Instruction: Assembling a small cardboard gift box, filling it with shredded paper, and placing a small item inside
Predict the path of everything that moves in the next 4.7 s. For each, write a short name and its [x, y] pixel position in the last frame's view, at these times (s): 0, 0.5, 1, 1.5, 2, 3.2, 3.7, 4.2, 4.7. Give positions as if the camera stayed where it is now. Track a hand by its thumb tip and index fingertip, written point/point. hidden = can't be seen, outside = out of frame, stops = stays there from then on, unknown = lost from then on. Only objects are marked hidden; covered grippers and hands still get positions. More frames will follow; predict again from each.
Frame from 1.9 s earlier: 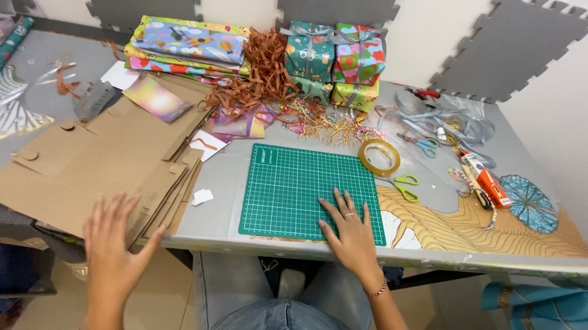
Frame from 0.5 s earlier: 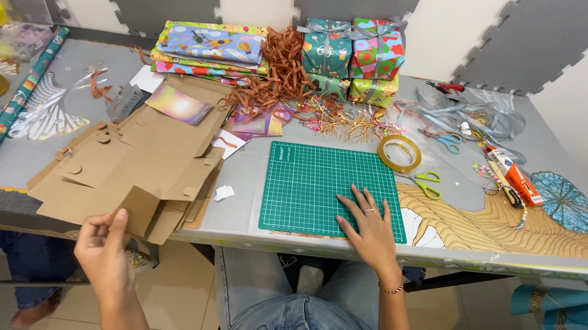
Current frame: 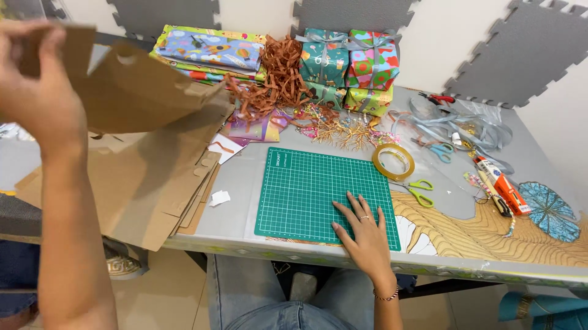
brown cardboard folding gift box: [129, 87] [205, 152] [294, 228] [286, 200] [284, 194] [297, 168] [297, 159] stops
right hand: [334, 224]/[332, 204] [335, 224]/[333, 203] [377, 216]/[356, 215] [359, 233]/[348, 229] [305, 273]/[299, 259] [345, 208]/[346, 219] [339, 194]/[334, 202] [337, 192]/[330, 199] [337, 194]/[335, 201]

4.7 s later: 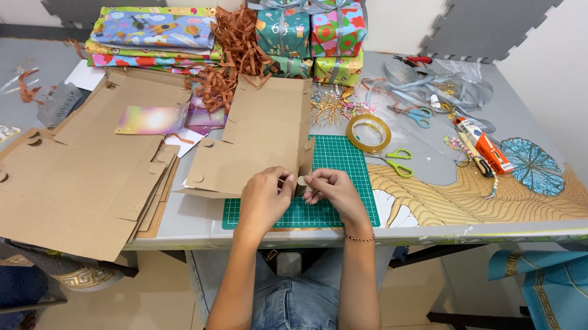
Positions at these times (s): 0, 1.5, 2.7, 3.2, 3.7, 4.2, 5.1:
left hand: [290, 178]/[293, 183] [298, 178]/[297, 182] [302, 191]/[305, 169] [302, 191]/[305, 169] [302, 190]/[305, 168] [301, 180]/[302, 174] [292, 173]/[293, 165]

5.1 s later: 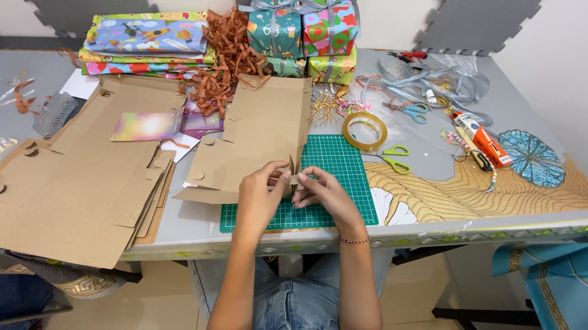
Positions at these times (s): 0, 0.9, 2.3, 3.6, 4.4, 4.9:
brown cardboard folding gift box: [254, 147] [260, 160] [259, 167] stops
left hand: [287, 174]/[287, 166] [294, 209]/[294, 204] [296, 229]/[325, 204] [290, 179]/[297, 185] [296, 180]/[288, 177] [296, 181]/[296, 184]
right hand: [298, 176]/[294, 183] [310, 170]/[306, 167] [330, 162]/[317, 160] [325, 169]/[308, 154] [316, 178]/[320, 162] [306, 181]/[316, 165]

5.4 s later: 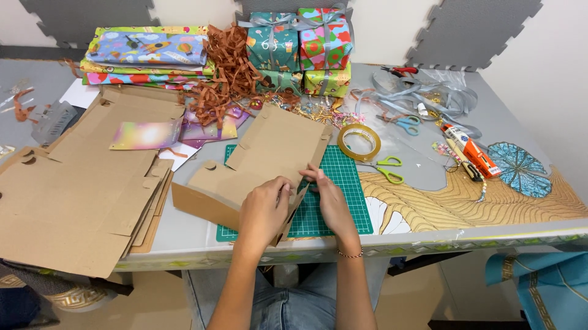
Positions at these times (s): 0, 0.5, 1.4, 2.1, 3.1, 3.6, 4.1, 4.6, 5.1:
brown cardboard folding gift box: [255, 172] [243, 180] [248, 177] [251, 175] [257, 184] [258, 196] [253, 211] [255, 186] [271, 171]
left hand: [286, 188]/[293, 190] [293, 179]/[289, 182] [288, 186]/[290, 190] [292, 190]/[298, 186] [197, 177]/[200, 166] [189, 208]/[204, 217] [220, 204]/[212, 190] [273, 264]/[264, 237] [276, 221]/[275, 219]
right hand: [321, 170]/[298, 172] [336, 168]/[304, 161] [305, 195]/[315, 181] [300, 193]/[310, 180] [297, 201]/[306, 177] [331, 230]/[318, 226] [297, 249]/[289, 241] [302, 216]/[305, 206] [300, 223]/[304, 207]

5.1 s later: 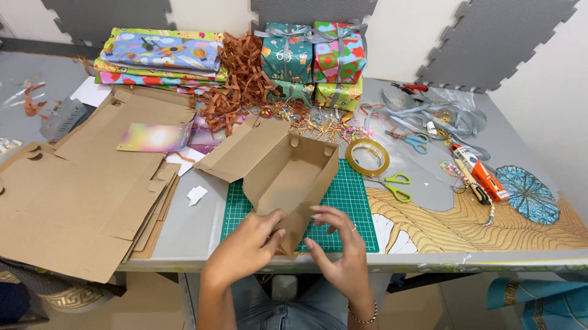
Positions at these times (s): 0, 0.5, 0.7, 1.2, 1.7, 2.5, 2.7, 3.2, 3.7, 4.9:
brown cardboard folding gift box: [280, 181] [293, 177] [299, 181] [300, 185] [285, 181] [285, 181] [284, 182] [280, 184] [281, 184] [286, 189]
left hand: [282, 232]/[282, 230] [294, 249]/[300, 235] [289, 267]/[299, 224] [299, 253]/[311, 249] [316, 228]/[316, 215] [313, 221]/[331, 215] [311, 224]/[334, 221] [321, 235]/[327, 231] [270, 220]/[278, 214] [299, 220]/[299, 222]
right hand: [308, 237]/[313, 220] [304, 236]/[309, 229] [325, 229]/[329, 227] [338, 220]/[346, 222] [323, 235]/[321, 233] [330, 225]/[325, 230] [329, 224]/[325, 229] [329, 226]/[337, 216] [309, 233]/[306, 226] [300, 227]/[297, 242]

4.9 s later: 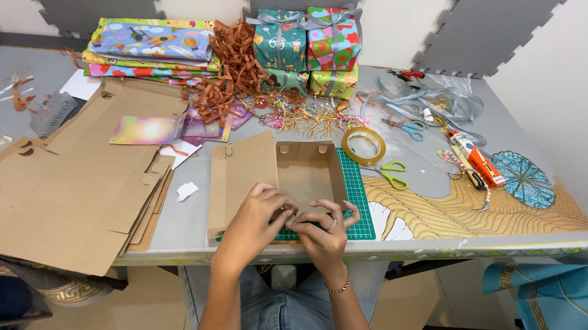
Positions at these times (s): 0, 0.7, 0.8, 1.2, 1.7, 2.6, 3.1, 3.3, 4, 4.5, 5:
brown cardboard folding gift box: [280, 179] [281, 181] [280, 182] [281, 181] [277, 178] [286, 192] [285, 200] [283, 190] [287, 205] [276, 179] [275, 174]
left hand: [294, 210]/[295, 211] [289, 218]/[296, 215] [289, 216]/[296, 212] [292, 215]/[300, 216] [285, 221]/[297, 197] [274, 221]/[290, 203] [231, 186]/[209, 165] [232, 186]/[201, 147] [306, 241]/[300, 219] [305, 202]/[306, 202] [311, 199]/[309, 193]
right hand: [295, 217]/[293, 231] [294, 215]/[294, 231] [291, 218]/[293, 233] [294, 218]/[291, 229] [295, 222]/[300, 210] [323, 223]/[320, 220] [336, 202]/[337, 190] [345, 187]/[351, 174] [337, 190]/[336, 190] [329, 196]/[328, 193] [321, 194]/[324, 194]

